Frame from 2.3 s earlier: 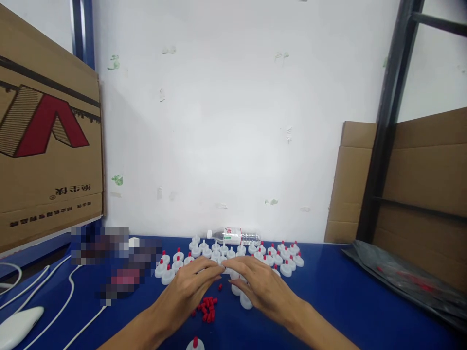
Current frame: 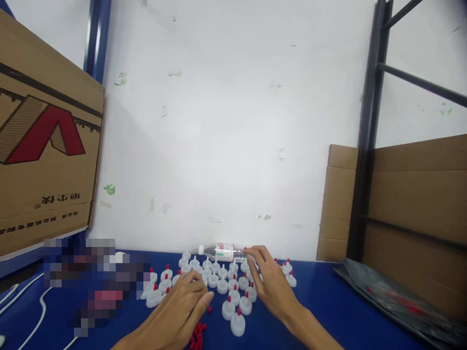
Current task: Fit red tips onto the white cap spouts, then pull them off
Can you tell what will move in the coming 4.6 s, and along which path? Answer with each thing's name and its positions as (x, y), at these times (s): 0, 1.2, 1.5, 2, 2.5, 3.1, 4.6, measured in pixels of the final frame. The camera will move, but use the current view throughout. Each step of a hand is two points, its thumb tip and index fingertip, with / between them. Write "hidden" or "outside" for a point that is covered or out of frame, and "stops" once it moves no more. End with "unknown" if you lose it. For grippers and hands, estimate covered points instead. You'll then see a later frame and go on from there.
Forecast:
white spout cap: hidden hidden hidden (250, 267) (246, 256) (226, 281) (244, 264)
left hand: (209, 295)/(211, 312) (209, 308)/(208, 322) (202, 314)/(208, 320) (201, 314)/(207, 319) (199, 316)/(206, 316) (206, 287)/(214, 286) (201, 292)/(205, 306)
right hand: (252, 263)/(242, 255) (251, 265)/(246, 272) (253, 264)/(248, 271) (248, 262)/(246, 270) (239, 250)/(243, 255) (227, 289)/(214, 261) (240, 264)/(233, 262)

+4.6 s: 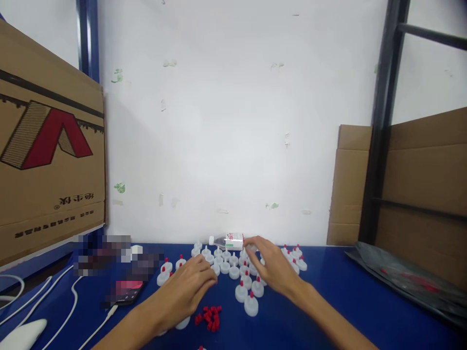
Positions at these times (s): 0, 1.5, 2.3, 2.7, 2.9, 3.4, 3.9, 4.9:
white spout cap: hidden hidden hidden hidden (244, 261) (234, 277) (232, 281) hidden
left hand: (213, 280)/(218, 292) (195, 310)/(199, 312) (208, 292)/(210, 302) (208, 293)/(214, 296) (212, 285)/(214, 294) (214, 274)/(220, 274) (217, 277)/(224, 277) (216, 280)/(216, 300)
right hand: (249, 252)/(242, 251) (255, 252)/(249, 251) (255, 252)/(258, 267) (247, 255)/(249, 270) (246, 257)/(246, 271) (228, 290)/(227, 285) (228, 285)/(222, 284) (226, 288)/(221, 297)

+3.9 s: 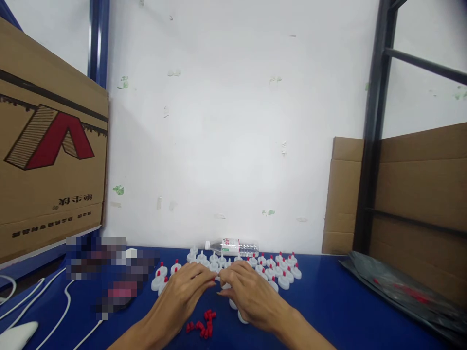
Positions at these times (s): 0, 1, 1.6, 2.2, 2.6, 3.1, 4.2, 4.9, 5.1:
white spout cap: (226, 285) hidden hidden (222, 283) (225, 282) (224, 272) (248, 246) hidden hidden
small red tip: hidden hidden hidden hidden hidden (212, 274) (241, 242) hidden hidden
left hand: (212, 280)/(219, 281) (211, 284)/(211, 303) (211, 288)/(207, 310) (215, 277)/(210, 301) (221, 275)/(211, 298) (218, 269)/(210, 293) (208, 303)/(212, 309) (204, 312)/(208, 318) (201, 309)/(206, 317)
right hand: (222, 289)/(217, 288) (221, 291)/(216, 301) (215, 299)/(212, 306) (214, 289)/(217, 292) (216, 292)/(217, 284) (217, 283)/(218, 264) (245, 241)/(243, 242) unknown

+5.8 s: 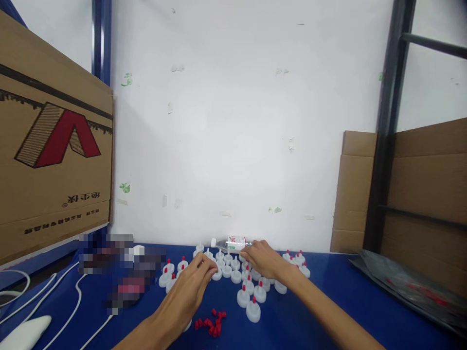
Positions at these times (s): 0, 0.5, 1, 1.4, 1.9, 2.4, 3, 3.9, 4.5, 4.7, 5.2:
white spout cap: (244, 258) (232, 262) (226, 263) (223, 263) (223, 260) (221, 259) (242, 243) (249, 255) hidden hidden hidden
white spout cap: (236, 276) (236, 276) (236, 276) (236, 276) (236, 276) (236, 276) (236, 276) (236, 276) (237, 278) (237, 262) (225, 271)
small red tip: hidden (213, 264) (214, 259) (213, 258) (213, 257) (224, 248) (234, 239) hidden hidden hidden hidden
left hand: (212, 266)/(219, 276) (209, 261)/(211, 272) (211, 261)/(216, 262) (211, 255)/(216, 261) (214, 257)/(216, 260) (216, 259)/(219, 270) (217, 301)/(223, 298) (211, 309)/(213, 314) (211, 275)/(216, 279) (211, 270)/(213, 274) (218, 273)/(219, 278)
right hand: (242, 256)/(245, 257) (231, 272)/(224, 258) (227, 275)/(217, 257) (224, 275)/(217, 262) (224, 267)/(217, 259) (230, 265)/(216, 270) (248, 249)/(238, 250) (243, 251)/(253, 262) (238, 274)/(238, 273) (238, 259)/(235, 260) (223, 281)/(213, 270)

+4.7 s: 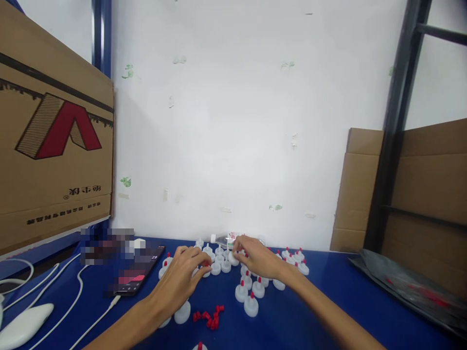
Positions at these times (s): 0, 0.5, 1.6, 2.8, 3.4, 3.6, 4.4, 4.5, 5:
white spout cap: (235, 258) (223, 266) hidden (231, 278) (233, 280) (233, 280) hidden hidden hidden
small red tip: (207, 266) (213, 268) hidden (229, 267) (231, 271) (231, 271) hidden hidden hidden
small red tip: hidden hidden hidden hidden (198, 315) (198, 314) (210, 265) (211, 266) (213, 260)
left hand: (209, 265)/(211, 269) (216, 268)/(216, 273) (203, 262)/(208, 279) (209, 281)/(196, 297) (192, 320)/(196, 311) (191, 312)/(197, 314) (208, 267)/(213, 267) (208, 266)/(214, 269) (211, 260)/(213, 263)
right hand: (236, 255)/(234, 255) (221, 275)/(211, 264) (224, 268)/(199, 242) (228, 276)/(226, 271) (231, 253)/(234, 262) (230, 258)/(236, 270) (218, 281)/(207, 252) (218, 281)/(205, 250) (213, 271)/(208, 246)

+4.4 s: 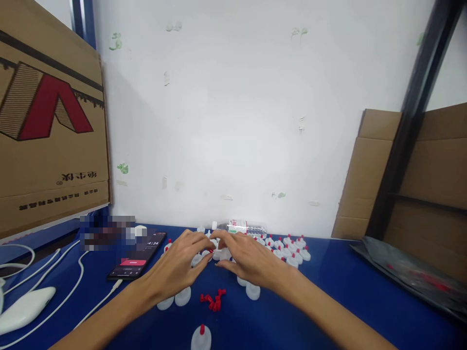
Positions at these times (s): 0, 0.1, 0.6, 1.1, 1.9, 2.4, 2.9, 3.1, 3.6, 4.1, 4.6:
white spout cap: (223, 254) (222, 254) (221, 249) (218, 250) (235, 264) hidden hidden hidden hidden hidden hidden
white spout cap: (223, 253) (223, 253) (223, 253) (223, 253) (223, 253) (223, 253) (231, 247) (235, 244) (230, 248) (222, 245) (218, 238)
small red tip: hidden hidden hidden hidden (203, 298) (203, 298) (203, 295) (207, 275) (212, 255) (212, 246) (209, 240)
left hand: (209, 253)/(215, 253) (209, 252)/(216, 255) (212, 246)/(215, 249) (211, 242)/(211, 258) (209, 263)/(215, 270) (210, 274)/(211, 282) (197, 294)/(205, 297) (206, 273)/(210, 277) (211, 250)/(212, 257) (211, 245)/(211, 250) (210, 244)/(212, 248)
right hand: (220, 266)/(208, 239) (220, 266)/(205, 237) (215, 257)/(209, 233) (215, 255)/(214, 249) (230, 257)/(232, 256) (236, 240)/(235, 240) (226, 253)/(228, 260) (227, 242)/(237, 258) (229, 254)/(222, 251) (228, 252)/(221, 255) (231, 248)/(222, 251)

